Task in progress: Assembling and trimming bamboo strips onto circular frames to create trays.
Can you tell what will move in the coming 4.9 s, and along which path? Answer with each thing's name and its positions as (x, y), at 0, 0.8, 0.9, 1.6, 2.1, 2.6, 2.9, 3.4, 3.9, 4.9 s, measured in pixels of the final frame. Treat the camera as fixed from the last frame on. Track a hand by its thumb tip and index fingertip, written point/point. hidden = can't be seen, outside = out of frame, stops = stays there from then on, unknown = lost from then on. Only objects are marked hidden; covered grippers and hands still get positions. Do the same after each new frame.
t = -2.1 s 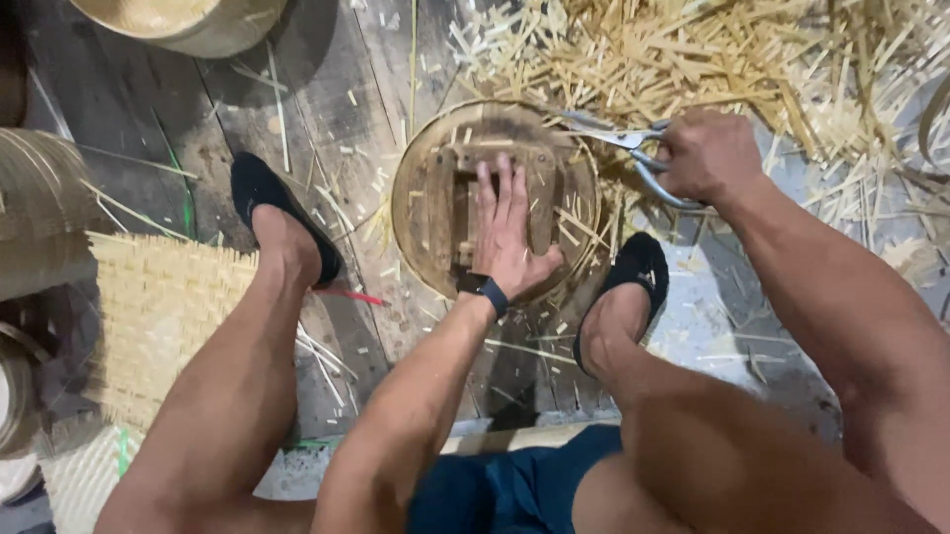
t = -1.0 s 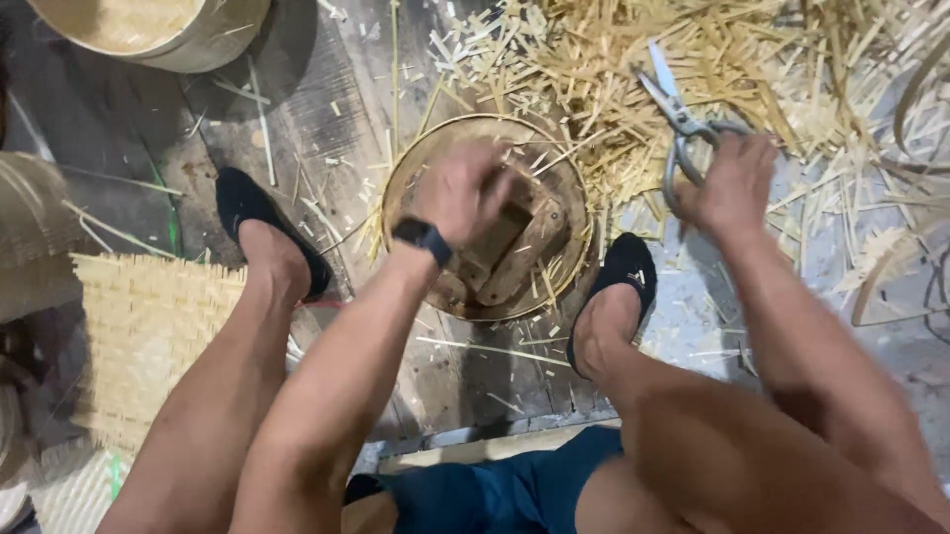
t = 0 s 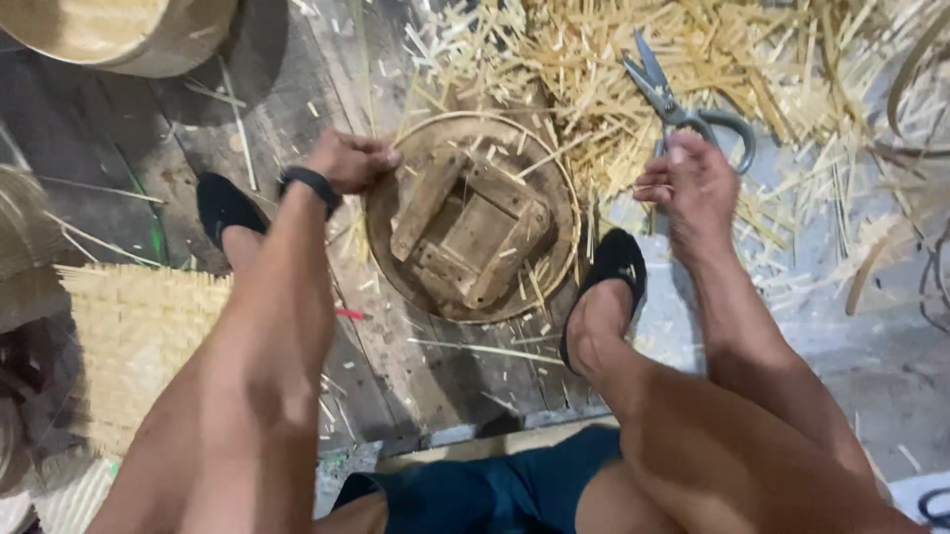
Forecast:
round wooden mold: (472, 217) (481, 193) (494, 173) (479, 182) (564, 223) (514, 200) (492, 202) stops
round woven bamboo tray: (472, 217) (480, 194) (493, 174) (478, 184) (522, 170) (357, 131) (438, 176) (428, 159) (444, 66) outside
left hand: (402, 160)/(387, 159) (396, 253)/(402, 260) (420, 252)/(424, 264) (391, 229)/(391, 231) (487, 293)/(430, 215) (169, 133)/(211, 165) (312, 145)/(289, 136) (530, 274)/(512, 210) (406, 224)/(424, 195) (155, 60)/(133, 25)
right hand: (660, 155)/(643, 166) (574, 228)/(582, 211) (587, 216)/(592, 206) (522, 184)/(529, 157) (607, 137)/(527, 127) (591, 193)/(557, 174) (584, 230)/(565, 254) (576, 242)/(573, 269) (586, 247)/(586, 232) (584, 243)/(585, 236)

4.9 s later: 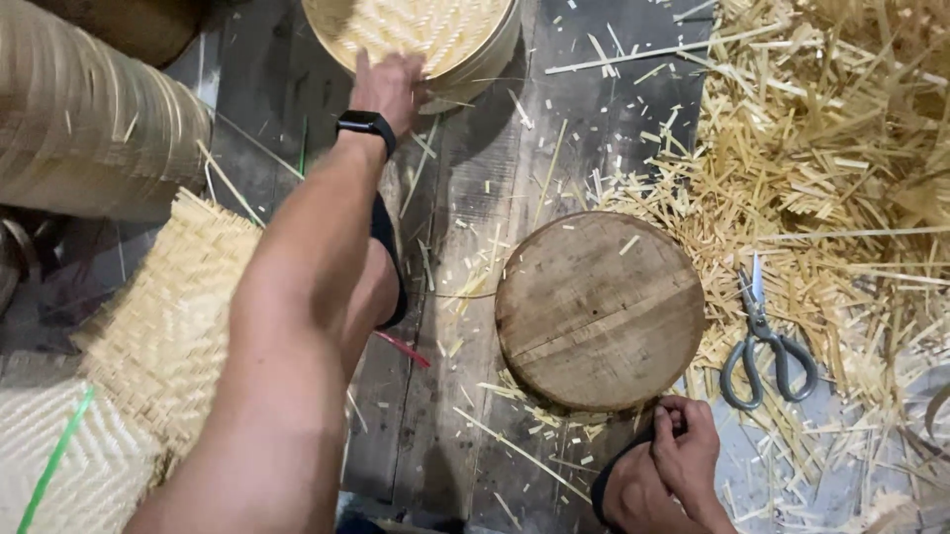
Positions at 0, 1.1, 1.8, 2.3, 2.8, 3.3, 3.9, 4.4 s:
round woven bamboo tray: (411, 18) (453, 53) stops
woven bamboo mat: (175, 319) (166, 328) (389, 287) (578, 289) (577, 292) (589, 297) (577, 294) (577, 294)
left hand: (417, 92)/(421, 63) (197, 344)/(198, 336) (329, 360)/(356, 354) (490, 298)/(457, 279) (490, 299)/(473, 295) (508, 313)/(499, 311) (480, 299)/(454, 298) (489, 288)/(444, 254)
right hand: (660, 409)/(664, 402) (613, 397)/(600, 400) (696, 376)/(658, 370) (681, 353)/(689, 355) (571, 366)/(577, 316) (571, 368)/(582, 316) (931, 426)/outside outside

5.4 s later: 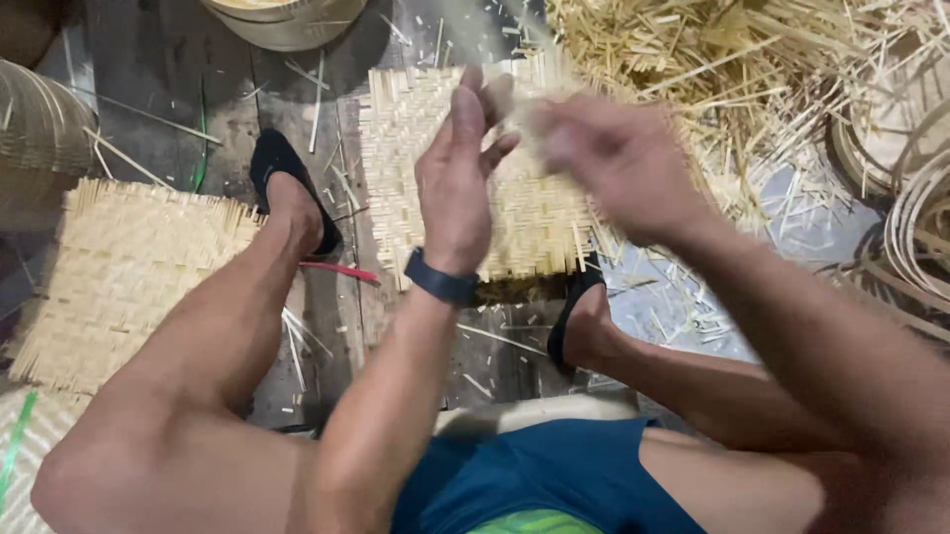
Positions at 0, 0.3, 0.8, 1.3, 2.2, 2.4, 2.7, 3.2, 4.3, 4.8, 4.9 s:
woven bamboo mat: (482, 171) (482, 171) (482, 171) (482, 171) (482, 171) (482, 171) (482, 171) (482, 171) (484, 183) (482, 191) (477, 197)
thin bamboo hoop: (505, 59) (483, 117) (486, 148) (467, 157) (477, 179) (480, 184) (478, 185) (476, 187) (484, 184) (482, 192) (477, 200)
left hand: (448, 109)/(464, 80) (341, 115)/(372, 118) (351, 137)/(362, 150) (332, 123)/(353, 135) (387, 196)/(374, 189) (390, 204)/(377, 199) (393, 206)/(379, 202) (387, 195)/(380, 198) (466, 93)/(453, 119) (439, 94)/(428, 106) (406, 104)/(394, 123)
right hand: (560, 146)/(540, 139) (628, 72)/(652, 25) (610, 122)/(600, 95) (593, 164)/(587, 142) (566, 164)/(570, 159) (568, 162)/(571, 156) (567, 165)/(571, 160) (564, 168)/(569, 166) (488, 94)/(493, 111) (528, 109)/(529, 140) (528, 112)/(530, 141)

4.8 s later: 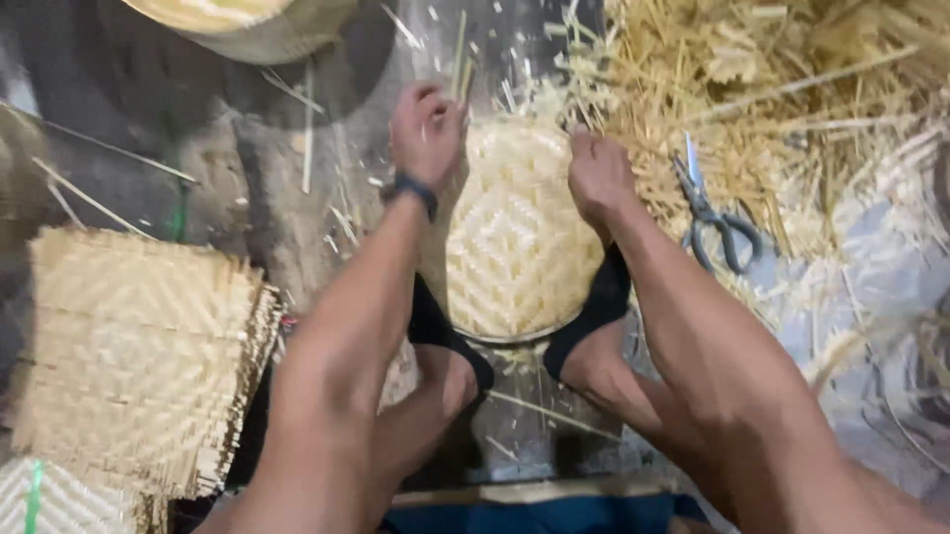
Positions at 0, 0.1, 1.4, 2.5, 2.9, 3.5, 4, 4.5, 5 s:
large grey-handled scissors: (704, 214) (704, 214) (704, 214) (696, 262) (640, 215) (658, 215) (627, 202) (609, 202) (634, 212)
round wooden mold: hidden hidden (519, 221) (523, 249) (524, 252) (529, 251) (527, 258) stops
woven bamboo mat: (517, 233) (510, 241) (519, 234) (541, 259) (543, 262) (550, 259) (545, 265) (533, 267) (538, 267)
thin bamboo hoop: (517, 231) (511, 239) (516, 209) (523, 249) (524, 252) (529, 251) (527, 258) stops
left hand: (465, 112)/(452, 122) (424, 126)/(410, 144) (343, 220)/(367, 215) (589, 242)/(513, 191) (587, 255)/(523, 197) (572, 295)/(563, 212) (545, 314)/(573, 242) (583, 284)/(519, 231) (563, 322)/(537, 241)
right hand: (581, 128)/(578, 159) (579, 131)/(579, 159) (692, 198)/(647, 203) (682, 300)/(694, 288) (649, 253)/(675, 223) (662, 237)/(688, 220) (641, 229)/(670, 207) (628, 231)/(657, 204) (649, 236)/(664, 213)

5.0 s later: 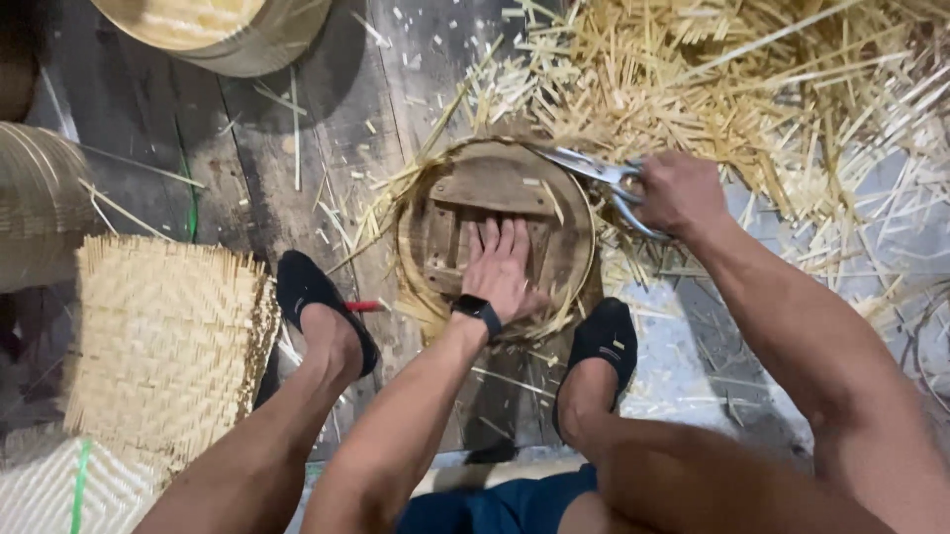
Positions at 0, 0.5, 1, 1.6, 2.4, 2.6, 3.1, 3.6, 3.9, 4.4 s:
large grey-handled scissors: (613, 177) (618, 170) (611, 174) (606, 173) (589, 159) (621, 171) (597, 166) (593, 160) (672, 149) (694, 160)
left hand: (545, 292)/(512, 214) (503, 282)/(525, 231) (564, 244)/(492, 182) (543, 297)/(545, 204) (569, 261)/(507, 204) (558, 283)/(515, 212) (528, 307)/(531, 234) (494, 321)/(525, 247) (511, 292)/(515, 245) (564, 160)/(545, 154)
right hand: (630, 199)/(645, 174) (629, 193)/(654, 174) (621, 196)/(652, 174) (627, 198)/(656, 182) (617, 193)/(644, 166) (632, 197)/(653, 180) (616, 192)/(647, 169) (617, 186)/(645, 172) (655, 192)/(687, 189) (592, 236)/(594, 240)

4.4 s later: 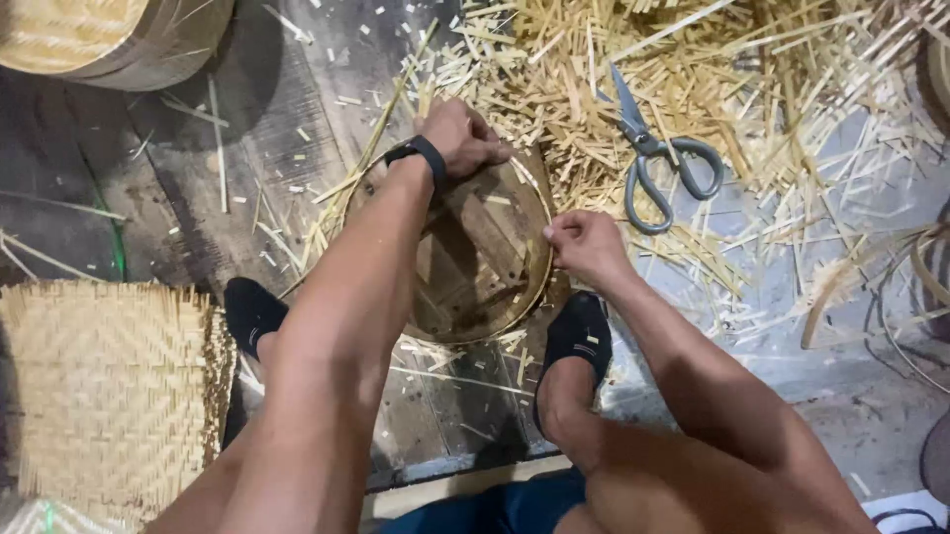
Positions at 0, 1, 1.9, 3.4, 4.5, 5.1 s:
round wooden mold: (457, 245) (449, 221) (470, 204) (552, 262) (552, 262) (465, 199)
woven bamboo mat: (453, 242) (444, 227) (405, 203) (420, 202) outside (104, 43)
thin bamboo hoop: (453, 242) (444, 227) (414, 202) (420, 202) outside (104, 43)
left hand: (511, 153)/(491, 147) (351, 242)/(358, 257) (422, 287)/(383, 267) (480, 225)/(440, 177) (102, 25)/outside (235, 326)/(176, 314)
right hand: (547, 229)/(551, 232) (543, 256)/(545, 245) (504, 207)/(459, 197) (581, 269)/(560, 263) (570, 259)/(561, 277) (529, 263)/(522, 281)

